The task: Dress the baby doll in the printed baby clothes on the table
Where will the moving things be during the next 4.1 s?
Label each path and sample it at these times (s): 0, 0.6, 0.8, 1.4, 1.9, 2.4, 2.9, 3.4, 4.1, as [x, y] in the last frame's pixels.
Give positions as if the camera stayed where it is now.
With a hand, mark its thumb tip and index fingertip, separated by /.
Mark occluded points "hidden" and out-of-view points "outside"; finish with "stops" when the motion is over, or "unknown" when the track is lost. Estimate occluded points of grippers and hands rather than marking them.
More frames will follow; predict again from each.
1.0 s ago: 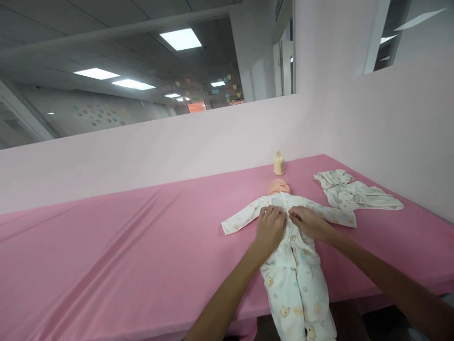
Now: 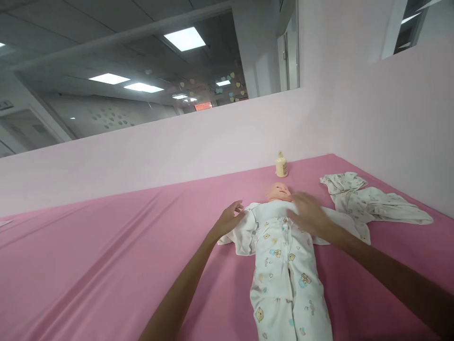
baby doll with white cloth body: [280, 219] [282, 226] [287, 224] [292, 222] [281, 230] [279, 224] [275, 225] [272, 222] [271, 220]
printed baby shirt: [248, 231] [249, 234] [250, 240] [254, 240] [244, 240] [320, 220] [339, 222] [333, 230] [330, 230]
left hand: [244, 212]/[245, 205] [231, 225]/[234, 225] [226, 232]/[229, 233] [229, 230]/[231, 232] [229, 228]/[229, 235] [230, 214]/[231, 216] [308, 223]/[308, 213] [325, 224]/[321, 219] [329, 215]/[324, 214]
right hand: [289, 208]/[287, 204] [261, 224]/[254, 214] [260, 220]/[256, 207] [248, 222]/[246, 222] [232, 226]/[229, 226] [353, 214]/[360, 224] [418, 206]/[409, 211] [343, 213]/[348, 213] [368, 220]/[363, 222]

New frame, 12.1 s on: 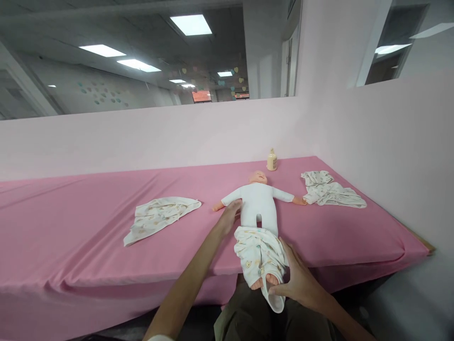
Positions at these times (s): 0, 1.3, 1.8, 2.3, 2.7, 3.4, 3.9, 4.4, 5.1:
printed baby pants: [261, 258] [270, 270] [270, 282] [269, 296] [269, 314] [276, 234] [287, 240] [293, 269] [274, 164]
left hand: [243, 200]/[248, 201] [257, 283]/[255, 276] [259, 288]/[251, 269] [264, 297]/[260, 285] [263, 324]/[258, 303] [256, 171]/[256, 187] [278, 178]/[240, 171] [265, 172]/[238, 174] [263, 112]/[247, 134]
right hand: [276, 290]/[278, 238] [275, 279]/[282, 274] [276, 288]/[281, 285] [289, 297]/[278, 291] [283, 324]/[275, 306] [321, 171]/[306, 177] [341, 158]/[406, 158] [358, 185]/[331, 161] [292, 117]/[305, 136]

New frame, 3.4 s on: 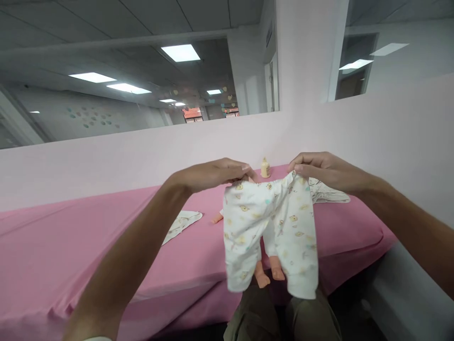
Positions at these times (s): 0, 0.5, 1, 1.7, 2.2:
printed baby pants: [270, 218] [275, 213] [281, 231] [265, 169] [268, 174]
left hand: [252, 174]/[253, 187] [266, 175]/[242, 173] [258, 173]/[240, 177] [253, 132]/[243, 149] [258, 152]/[255, 142]
right hand: [295, 169]/[288, 176] [303, 160]/[334, 157] [311, 174]/[300, 162] [274, 134]/[286, 146] [270, 157]/[271, 152]

